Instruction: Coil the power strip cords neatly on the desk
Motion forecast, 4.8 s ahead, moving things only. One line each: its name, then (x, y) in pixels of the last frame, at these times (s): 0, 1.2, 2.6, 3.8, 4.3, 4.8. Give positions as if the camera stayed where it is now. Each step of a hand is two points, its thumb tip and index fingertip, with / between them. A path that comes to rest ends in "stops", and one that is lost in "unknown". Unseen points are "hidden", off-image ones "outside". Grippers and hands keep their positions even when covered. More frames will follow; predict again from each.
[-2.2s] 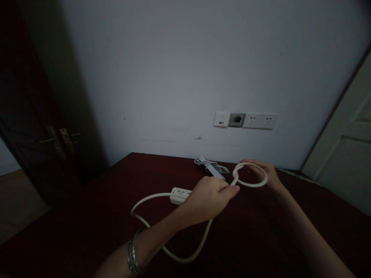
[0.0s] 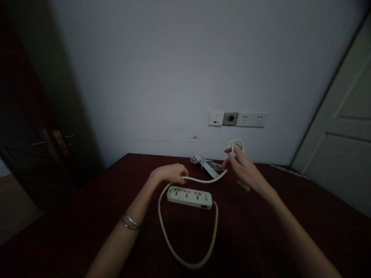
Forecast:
left hand: (185, 184)/(188, 183) (204, 166)/(204, 176) (189, 161)/(196, 156) (190, 161)/(194, 166) (194, 163)/(197, 162) (201, 168)/(201, 161)
right hand: (227, 158)/(225, 154) (209, 175)/(208, 186) (230, 160)/(219, 162) (211, 171)/(203, 166) (208, 173)/(206, 163) (211, 168)/(208, 163)

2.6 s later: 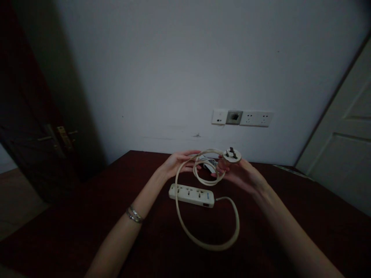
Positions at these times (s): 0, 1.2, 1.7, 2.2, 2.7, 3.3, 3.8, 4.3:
left hand: (192, 158)/(200, 155) (194, 158)/(197, 164) (198, 161)/(201, 160) (205, 167)/(204, 159) (206, 171)/(204, 174) (200, 176)/(200, 174) (200, 175)/(200, 174) (207, 183)/(207, 181)
right hand: (235, 158)/(224, 160) (215, 169)/(207, 164) (211, 171)/(210, 162) (215, 167)/(212, 162) (214, 165)/(211, 161) (210, 165)/(213, 164) (211, 170)/(215, 169) (215, 166)/(218, 168)

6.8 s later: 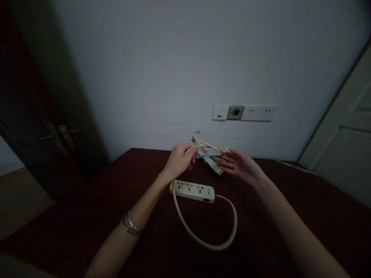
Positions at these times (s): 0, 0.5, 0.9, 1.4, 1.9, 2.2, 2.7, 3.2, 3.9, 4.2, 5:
cream power strip with thick cord and plug: (193, 192) (192, 191) (192, 192) (192, 191) (192, 190) (192, 189) (194, 190) (203, 177) (175, 140) (179, 152) (233, 173)
left hand: (198, 147)/(196, 158) (196, 147)/(195, 157) (200, 153)/(201, 153) (196, 153)/(198, 153) (186, 160)/(190, 157) (186, 171)/(185, 170) (178, 188)/(189, 177) (187, 183)/(196, 168) (174, 151)/(168, 143) (174, 161)/(172, 150) (200, 185)/(210, 156)
right hand: (228, 152)/(224, 153) (214, 158)/(213, 154) (217, 155)/(218, 158) (233, 147)/(236, 148) (227, 159)/(225, 158) (222, 161)/(219, 159) (230, 154)/(230, 155) (239, 151)/(240, 151) (251, 159)/(246, 157) (279, 158)/(276, 152) (250, 154)/(250, 157)

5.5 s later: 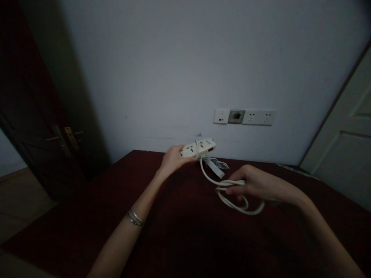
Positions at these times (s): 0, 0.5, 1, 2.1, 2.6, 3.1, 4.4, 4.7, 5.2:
cream power strip with thick cord and plug: (198, 149) (219, 192) (211, 199) (207, 203) (206, 203) (207, 208) (203, 199) stops
left hand: (195, 160)/(188, 151) (210, 198)/(208, 183) (199, 200)/(207, 190) (201, 201)/(210, 190) (200, 180)/(203, 178) (209, 205)/(207, 170) (207, 187)/(207, 184) (207, 184)/(205, 180) (202, 183)/(207, 177)
right hand: (230, 193)/(234, 200) (230, 176)/(226, 174) (223, 177)/(209, 161) (210, 182)/(206, 178) (209, 188)/(206, 184) (208, 182)/(206, 180) (208, 183)/(206, 177) (211, 188)/(205, 179) (211, 192)/(202, 174)

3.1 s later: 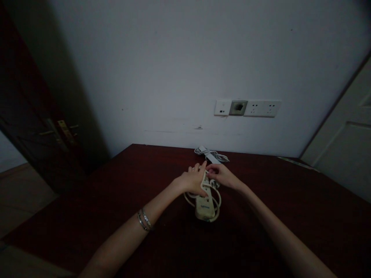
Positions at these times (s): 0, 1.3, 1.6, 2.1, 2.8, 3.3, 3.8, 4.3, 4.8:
cream power strip with thick cord and plug: (205, 201) (201, 192) (200, 189) (200, 189) (199, 188) (195, 187) (197, 184) (193, 162) (190, 156)
left hand: (207, 198)/(206, 163) (205, 180)/(206, 177) (205, 177)/(203, 173) (200, 176)/(206, 170) (193, 161)/(195, 166) (194, 167)/(195, 170) unknown
right hand: (206, 175)/(204, 173) (207, 176)/(204, 171) (210, 181)/(203, 172) (209, 184)/(200, 167) (201, 185)/(196, 179) (197, 182)/(195, 178) (197, 177)/(193, 171) (198, 166)/(198, 165) (192, 169)/(194, 167)

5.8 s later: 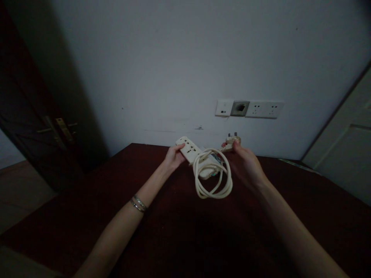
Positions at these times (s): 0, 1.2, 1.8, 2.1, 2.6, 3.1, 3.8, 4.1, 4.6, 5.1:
cream power strip with thick cord and plug: (203, 165) (207, 182) (208, 181) (207, 183) (203, 169) (206, 166) (211, 172) (214, 174) (202, 180) (198, 180)
left hand: (187, 147)/(188, 144) (206, 159)/(212, 161) (211, 162)/(210, 158) (210, 163)/(211, 163) (207, 160)/(203, 149) (210, 156)/(205, 148) (210, 164)/(210, 156) (207, 165)/(212, 153) (192, 165)/(201, 156) (188, 164)/(196, 157)
right hand: (232, 141)/(223, 148) (218, 151)/(215, 158) (216, 153)/(214, 158) (220, 149)/(214, 156) (218, 150)/(213, 155) (225, 142)/(218, 152) (219, 148)/(211, 153) (224, 144)/(212, 149) (212, 151)/(202, 154) (208, 155)/(205, 157)

